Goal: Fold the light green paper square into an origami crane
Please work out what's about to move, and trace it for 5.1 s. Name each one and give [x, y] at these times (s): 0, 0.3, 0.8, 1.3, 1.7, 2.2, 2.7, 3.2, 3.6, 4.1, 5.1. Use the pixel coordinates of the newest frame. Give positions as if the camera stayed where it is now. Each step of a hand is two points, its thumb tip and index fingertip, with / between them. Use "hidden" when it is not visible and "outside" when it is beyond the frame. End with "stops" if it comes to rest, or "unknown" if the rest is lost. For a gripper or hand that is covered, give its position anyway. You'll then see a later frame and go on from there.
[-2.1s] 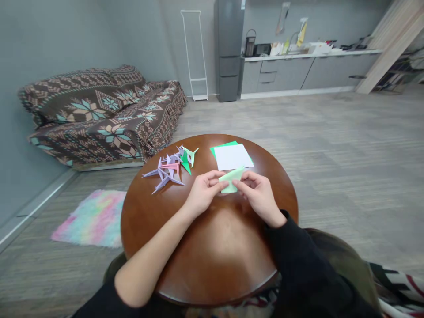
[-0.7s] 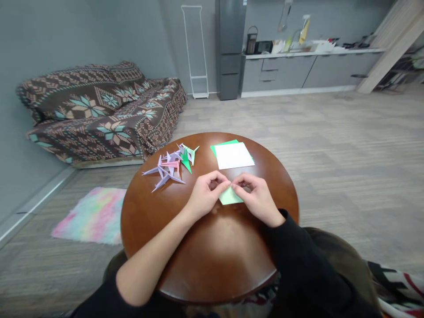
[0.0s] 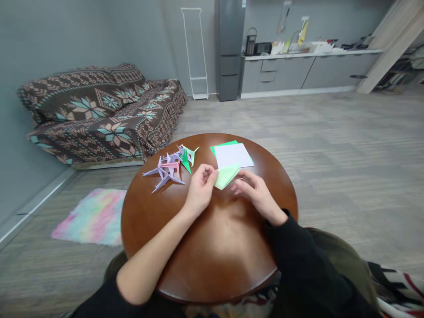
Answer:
light green folded origami paper: [225, 178] [230, 175] [229, 187] [233, 188] [231, 182] [232, 183] [232, 185] [231, 195] [231, 196] [231, 201] [231, 200]
left hand: [220, 170]/[215, 175] [226, 176]/[219, 178] [231, 182]/[228, 182] [227, 178]/[224, 183] [221, 172]/[219, 175] [223, 175]/[220, 176] [227, 178]/[223, 174] [232, 186]/[231, 185] [232, 185]/[233, 186] [234, 188]/[234, 189] [233, 189]/[230, 186]
right hand: [232, 184]/[231, 179] [234, 181]/[236, 181] [236, 184]/[236, 187] [239, 184]/[238, 188] [245, 176]/[244, 174] [239, 180]/[240, 183] [235, 182]/[236, 185] [237, 181]/[237, 184] [234, 186]/[237, 188] [234, 186]/[239, 190] [233, 186]/[237, 186]

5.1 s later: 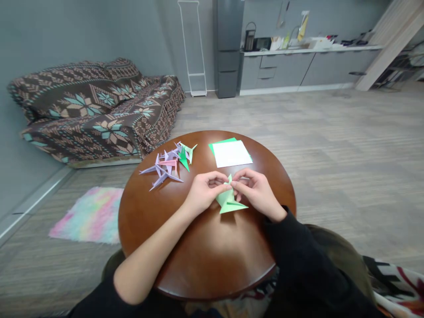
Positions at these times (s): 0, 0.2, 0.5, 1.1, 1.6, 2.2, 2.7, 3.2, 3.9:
left hand: [231, 187]/[229, 184] [232, 188]/[230, 187] [232, 187]/[230, 187] [234, 188]/[229, 185] [234, 189]/[231, 188] [229, 184]/[228, 185] [230, 185]/[228, 185] [225, 179]/[222, 178] [229, 185]/[226, 184]
right hand: [231, 184]/[235, 184] [231, 184]/[234, 183] [232, 183]/[235, 183] [231, 183]/[233, 186] [231, 184]/[233, 187] [229, 186]/[230, 190] stops

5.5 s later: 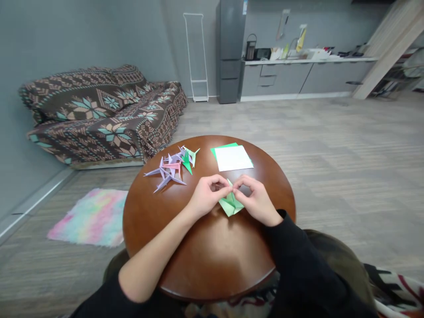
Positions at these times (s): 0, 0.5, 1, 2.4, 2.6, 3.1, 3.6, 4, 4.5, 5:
light green folded origami paper: [231, 202] [225, 200] [220, 212] [222, 246] [222, 253] [222, 257] [226, 263] [227, 263] [230, 263] [225, 272]
left hand: [234, 190]/[231, 191] [224, 183]/[221, 184] [224, 196]/[221, 196] [227, 268]/[220, 236] [226, 267]/[218, 237] [227, 270]/[226, 261] [225, 266]/[215, 249] [223, 264]/[214, 254] [222, 272]/[225, 262] [221, 271]/[221, 259]
right hand: [233, 190]/[235, 194] [237, 199]/[237, 202] [225, 224]/[230, 195] [223, 257]/[224, 255] [224, 255]/[225, 252] [229, 253]/[230, 247] [240, 244]/[241, 238] [240, 246]/[243, 244] [235, 248]/[234, 241] [227, 259]/[235, 247]

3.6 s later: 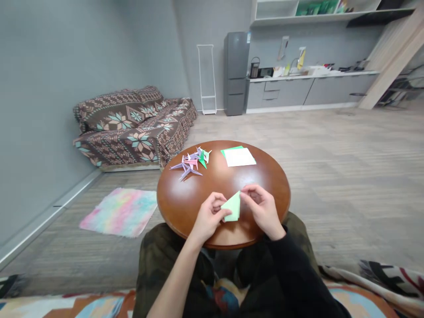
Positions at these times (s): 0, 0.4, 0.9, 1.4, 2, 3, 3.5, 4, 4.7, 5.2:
light green folded origami paper: [233, 208] [233, 208] [235, 208] [232, 211] [227, 204] [229, 203] [230, 211] [227, 207] [228, 217] [220, 204]
left hand: [233, 211]/[226, 203] [231, 209]/[225, 206] [230, 210]/[232, 210] [230, 209]/[229, 207] [226, 204]/[226, 207] [229, 207]/[225, 203] [233, 212]/[231, 211] [232, 213]/[228, 215] [229, 208]/[227, 211] [216, 196]/[215, 201]
right hand: [241, 194]/[242, 192] [241, 195]/[244, 195] [238, 199]/[238, 197] [234, 202]/[238, 198] [227, 210]/[234, 207] [233, 208]/[234, 205] [231, 204]/[232, 207] [240, 195]/[242, 188] [232, 209]/[231, 212] [241, 204]/[241, 206]

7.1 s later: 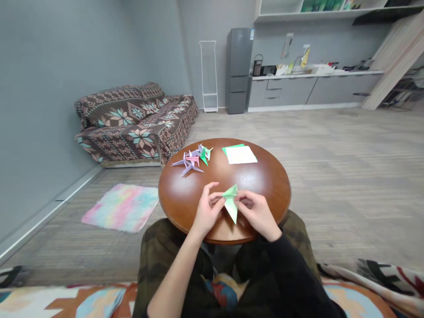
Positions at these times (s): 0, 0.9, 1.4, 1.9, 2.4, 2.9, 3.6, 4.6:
light green folded origami paper: [231, 202] [232, 201] [229, 200] [227, 203] [228, 203] [228, 202] [230, 201] [220, 192]
left hand: [226, 199]/[222, 190] [231, 204]/[229, 202] [229, 201]/[225, 206] [221, 197]/[228, 196] [229, 203]/[226, 195] [229, 203]/[227, 199] [229, 203]/[228, 200] [224, 199]/[225, 190]
right hand: [235, 202]/[235, 204] [230, 203]/[233, 207] [233, 200]/[233, 203] [236, 205]/[231, 204] [234, 200]/[235, 198] [228, 203]/[231, 208] [231, 198]/[237, 204] [235, 202]/[227, 195]

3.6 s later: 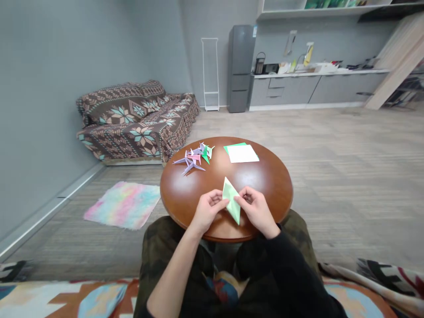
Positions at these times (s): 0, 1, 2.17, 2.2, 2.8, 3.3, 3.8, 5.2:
light green folded origami paper: [232, 200] [223, 191] [223, 196] [223, 196] [231, 195] [225, 205] [231, 203] [231, 197]
left hand: [231, 202]/[230, 198] [226, 197]/[227, 188] [224, 196]/[222, 191] [224, 196]/[222, 190] [230, 208]/[229, 196] [227, 203]/[229, 201] [232, 200]/[233, 198] [226, 197]/[231, 195]
right hand: [234, 196]/[239, 202] [237, 200]/[230, 193] [232, 208]/[229, 207] [232, 208]/[229, 208] [234, 200]/[232, 200] [234, 198]/[231, 199] [232, 197]/[234, 194] [225, 206]/[229, 194]

